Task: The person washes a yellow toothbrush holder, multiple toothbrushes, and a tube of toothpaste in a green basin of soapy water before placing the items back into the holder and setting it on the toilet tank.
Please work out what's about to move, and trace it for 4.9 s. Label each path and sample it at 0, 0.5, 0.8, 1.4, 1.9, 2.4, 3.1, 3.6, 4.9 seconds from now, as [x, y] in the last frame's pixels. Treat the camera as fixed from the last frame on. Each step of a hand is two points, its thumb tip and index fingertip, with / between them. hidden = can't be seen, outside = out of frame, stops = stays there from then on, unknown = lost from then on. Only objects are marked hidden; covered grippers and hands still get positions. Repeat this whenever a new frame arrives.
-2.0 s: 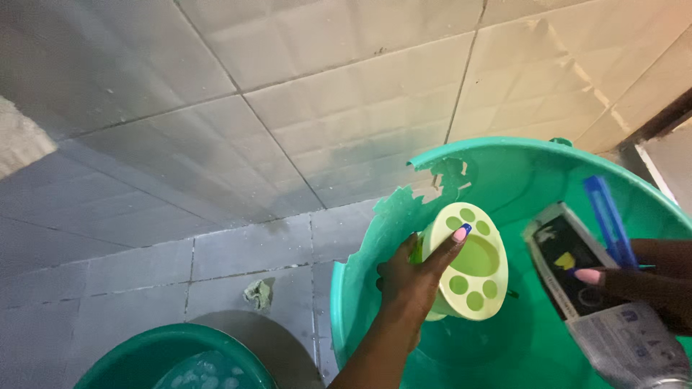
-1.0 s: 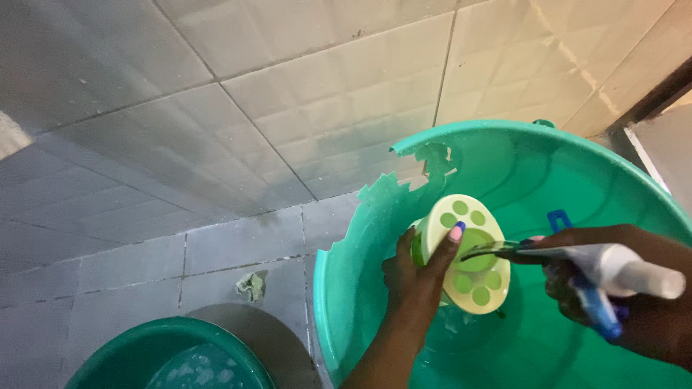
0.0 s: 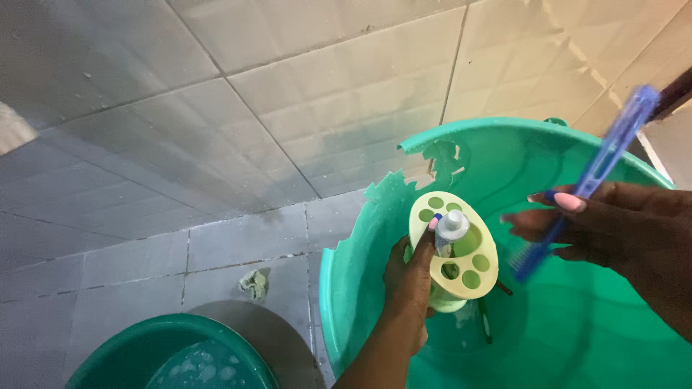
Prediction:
pale yellow toothbrush holder: [452, 253] [456, 243] [447, 238] [444, 240] [451, 235] [449, 229] [461, 220] [460, 216] [442, 248]
toothpaste tube: [450, 230] [459, 221] [449, 215] [468, 223] [447, 210] [442, 203] [452, 194] [456, 190] [444, 221]
blue toothbrush: [586, 186] [534, 208] [545, 241] [506, 245] [484, 234] [475, 220] [497, 207] [507, 213] [487, 253]
red toothbrush: [504, 289] [504, 289] [504, 289] [504, 289] [504, 289] [504, 289] [504, 289] hidden [527, 203]
green toothbrush: [484, 321] [484, 321] [484, 321] [484, 321] [484, 321] [484, 321] hidden hidden [540, 232]
left hand: [433, 225]/[417, 240] [444, 220]/[415, 233] [437, 222]/[404, 235] [441, 224]/[398, 235] [437, 215]/[417, 230] [433, 208]/[407, 231] [443, 196]/[436, 214] [443, 197]/[420, 218] [430, 230]/[402, 241]
right hand: [570, 201]/[558, 207] [545, 204]/[549, 208] [539, 203]/[547, 207] [515, 204]/[534, 205] [493, 186]/[498, 192] [543, 192]/[522, 209] [467, 292]/[478, 285] [488, 301]/[498, 287] [532, 243]/[547, 237]

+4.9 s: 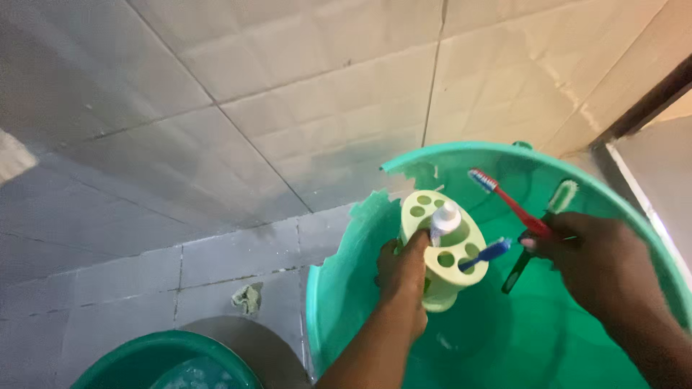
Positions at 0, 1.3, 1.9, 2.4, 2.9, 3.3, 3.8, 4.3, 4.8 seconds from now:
pale yellow toothbrush holder: [441, 249] [519, 253] [510, 250] [498, 244] [492, 243] [491, 228] [513, 230] [510, 223] [511, 209]
toothpaste tube: [444, 221] [535, 246] [523, 242] [508, 238] [500, 238] [495, 218] [514, 219] [513, 214] [509, 199]
blue toothbrush: [486, 254] [555, 319] [542, 316] [527, 306] [517, 312] [518, 289] [538, 294] [537, 288] [547, 270]
red toothbrush: [519, 211] [553, 142] [547, 177] [615, 66] [666, 23] outside [577, 122] outside [495, 111]
green toothbrush: [538, 236] [584, 160] [538, 169] [478, 180] [474, 181] [472, 162] [481, 159] [476, 155] [467, 144]
left hand: [430, 231]/[402, 240] [505, 242]/[471, 219] [496, 235]/[469, 212] [481, 230]/[451, 211] [472, 233]/[456, 211] [469, 216]/[446, 204] [486, 210]/[469, 196] [487, 208]/[473, 195] [480, 189]/[456, 189]
right hand: [531, 246]/[547, 240] [549, 204]/[581, 187] [538, 218]/[550, 140] [589, 125]/[577, 139] [542, 120]/[553, 119] [573, 94]/[584, 106] [524, 168]/[531, 147] [605, 61]/[611, 85] [531, 152]/[532, 130]

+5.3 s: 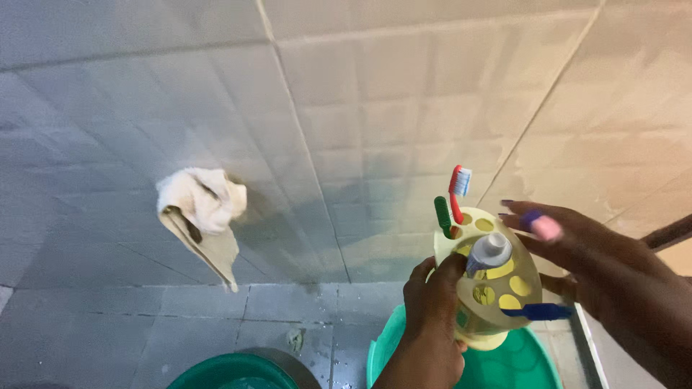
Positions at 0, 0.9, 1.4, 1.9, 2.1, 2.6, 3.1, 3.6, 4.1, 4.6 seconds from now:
pale yellow toothbrush holder: [489, 279] [514, 229] [426, 188] [317, 147] [260, 154] [101, 186] outside hidden hidden hidden
toothpaste tube: [488, 255] [549, 188] [429, 131] [300, 80] [227, 79] outside outside hidden hidden hidden
blue toothbrush: [536, 312] [633, 235] [549, 163] [422, 91] [357, 77] [195, 56] outside hidden hidden hidden
red toothbrush: [457, 196] [469, 109] [402, 62] [259, 9] [167, 3] outside hidden hidden hidden hidden
green toothbrush: [443, 217] [445, 155] [347, 109] [213, 69] [124, 75] outside hidden hidden hidden hidden
left hand: [461, 256]/[440, 260] [529, 178]/[406, 252] [362, 98]/[350, 189] [154, 70]/[238, 148] [82, 70]/[195, 140] outside unknown
right hand: [540, 224]/[519, 220] [488, 246]/[474, 193] [414, 228]/[461, 121] [305, 185]/[352, 79] [254, 186]/[285, 70] [123, 230]/[93, 73] outside unknown

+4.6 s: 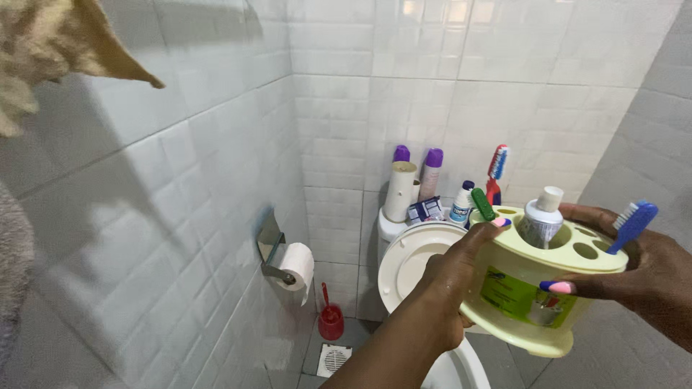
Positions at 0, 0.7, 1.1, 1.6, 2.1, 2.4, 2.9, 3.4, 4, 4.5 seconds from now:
pale yellow toothbrush holder: [534, 281] [479, 252] [485, 233] [478, 208] [478, 190] [457, 175] [424, 175] [410, 187] [394, 203] [395, 216]
toothpaste tube: [543, 218] [488, 201] [490, 185] [476, 163] [475, 141] [447, 132] [419, 142] [408, 161] [389, 179] [390, 191]
blue toothbrush: [631, 228] [552, 203] [549, 183] [528, 154] [527, 129] [497, 118] [452, 132] [435, 153] [413, 171] [414, 183]
red toothbrush: [495, 176] [445, 163] [448, 153] [433, 138] [428, 120] [408, 113] [386, 124] [388, 146] [364, 166] [366, 178]
green toothbrush: [482, 205] [439, 193] [443, 182] [432, 164] [430, 146] [411, 138] [391, 143] [384, 161] [367, 181] [369, 193]
white toilet seat and lid: [416, 265] [416, 265] [416, 265] [416, 265] [416, 265] [416, 265] [416, 265] [416, 265] [426, 252] [425, 256]
left hand: [503, 223]/[488, 252] [453, 210]/[437, 239] [463, 189]/[445, 222] [458, 172]/[455, 194] [456, 151]/[459, 178] [432, 141]/[440, 164] [403, 147]/[411, 162] [393, 166]/[396, 184] [377, 185]/[384, 196] [379, 198]/[384, 209]
right hand: [551, 279]/[565, 224] [497, 245]/[515, 212] [500, 225]/[513, 196] [492, 197]/[495, 169] [487, 185]/[497, 171] [481, 184]/[493, 151] [461, 176]/[466, 184] [444, 200]/[446, 205] [435, 250]/[437, 231] [431, 238]/[444, 227]

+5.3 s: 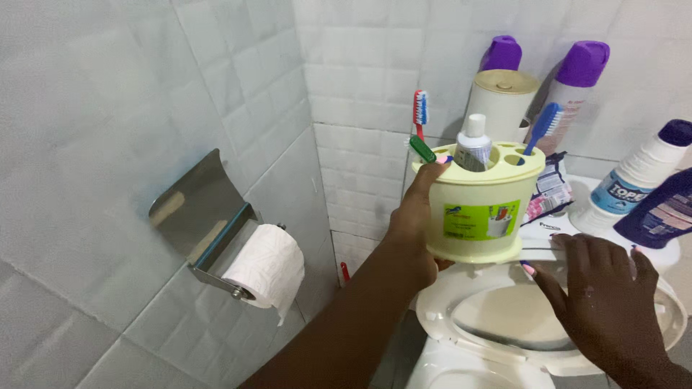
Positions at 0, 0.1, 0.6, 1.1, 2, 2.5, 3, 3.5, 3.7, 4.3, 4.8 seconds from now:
pale yellow toothbrush holder: [478, 205] [477, 204] [471, 210] [430, 211] [424, 232] [424, 236] [438, 238] [476, 228] [476, 228] [462, 236] [473, 244]
toothpaste tube: [472, 145] [472, 144] [466, 149] [422, 158] [417, 184] [419, 189] [432, 190] [474, 178] [475, 179] [458, 186] [469, 193]
blue toothbrush: [541, 130] [539, 130] [533, 135] [478, 142] [467, 169] [469, 174] [483, 176] [530, 168] [531, 168] [514, 173] [529, 182]
red toothbrush: [419, 115] [418, 115] [413, 119] [374, 132] [372, 158] [374, 163] [387, 163] [429, 149] [433, 149] [415, 159] [428, 165]
green toothbrush: [422, 149] [420, 150] [414, 153] [378, 163] [376, 187] [377, 192] [391, 192] [430, 179] [430, 178] [414, 187] [427, 193]
white toilet seat and lid: [524, 313] [522, 315] [521, 335] [468, 341] stops
blue and pink detergent packet: [549, 189] [549, 189] [549, 189] [549, 189] [520, 195] [526, 191] [522, 193] [535, 193] [536, 199] [532, 212] [554, 226]
left hand: [442, 164]/[452, 184] [442, 164]/[450, 187] [434, 169]/[441, 190] [396, 177]/[410, 191] [390, 200]/[401, 221] [391, 205]/[401, 231] [406, 205]/[416, 226] [445, 193]/[450, 212] [448, 192]/[455, 207] [432, 201]/[438, 225] [443, 206]/[443, 231]
right hand: [534, 277]/[564, 242] [537, 289]/[561, 250] [543, 354]/[564, 308] [555, 250]/[575, 226] [517, 224]/[520, 167] [537, 198]/[552, 152] [538, 205]/[539, 153] [541, 206]/[542, 164] [539, 202]/[544, 172] [551, 208]/[556, 205] [574, 219]/[580, 224]

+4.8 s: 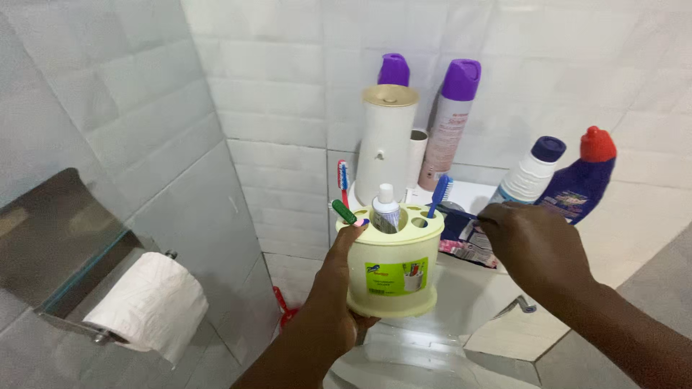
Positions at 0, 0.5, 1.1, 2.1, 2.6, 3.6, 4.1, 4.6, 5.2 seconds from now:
pale yellow toothbrush holder: [393, 261] [420, 261] [418, 264] [408, 264] [407, 266] [397, 264] [394, 263] [380, 266] [354, 267]
toothpaste tube: [385, 210] [413, 208] [413, 211] [402, 212] [400, 215] [390, 213] [386, 213] [371, 218] [343, 218]
blue toothbrush: [439, 196] [467, 195] [468, 201] [452, 201] [450, 203] [438, 199] [434, 199] [416, 202] [387, 199]
red toothbrush: [343, 183] [371, 180] [374, 183] [361, 186] [359, 188] [349, 189] [346, 189] [329, 196] [299, 197]
green toothbrush: [344, 212] [371, 209] [374, 211] [362, 214] [360, 217] [350, 217] [347, 216] [333, 223] [304, 225]
blue and pink detergent packet: [468, 237] [520, 232] [535, 249] [503, 226] [498, 222] [477, 190] [472, 204] [467, 214] [471, 234]
left hand: [357, 225]/[366, 250] [388, 225]/[397, 251] [389, 226]/[396, 251] [375, 227]/[381, 252] [375, 230]/[383, 254] [363, 227]/[373, 248] [360, 225]/[374, 247] [345, 233]/[359, 251] [315, 234]/[337, 253]
right hand: [483, 228]/[490, 233] [552, 223]/[551, 217] [564, 234]/[569, 234] [527, 213]/[533, 214] [519, 212]/[528, 215] [498, 169]/[510, 171] [497, 200]/[500, 193] [454, 192]/[462, 169] [437, 124]/[468, 83]

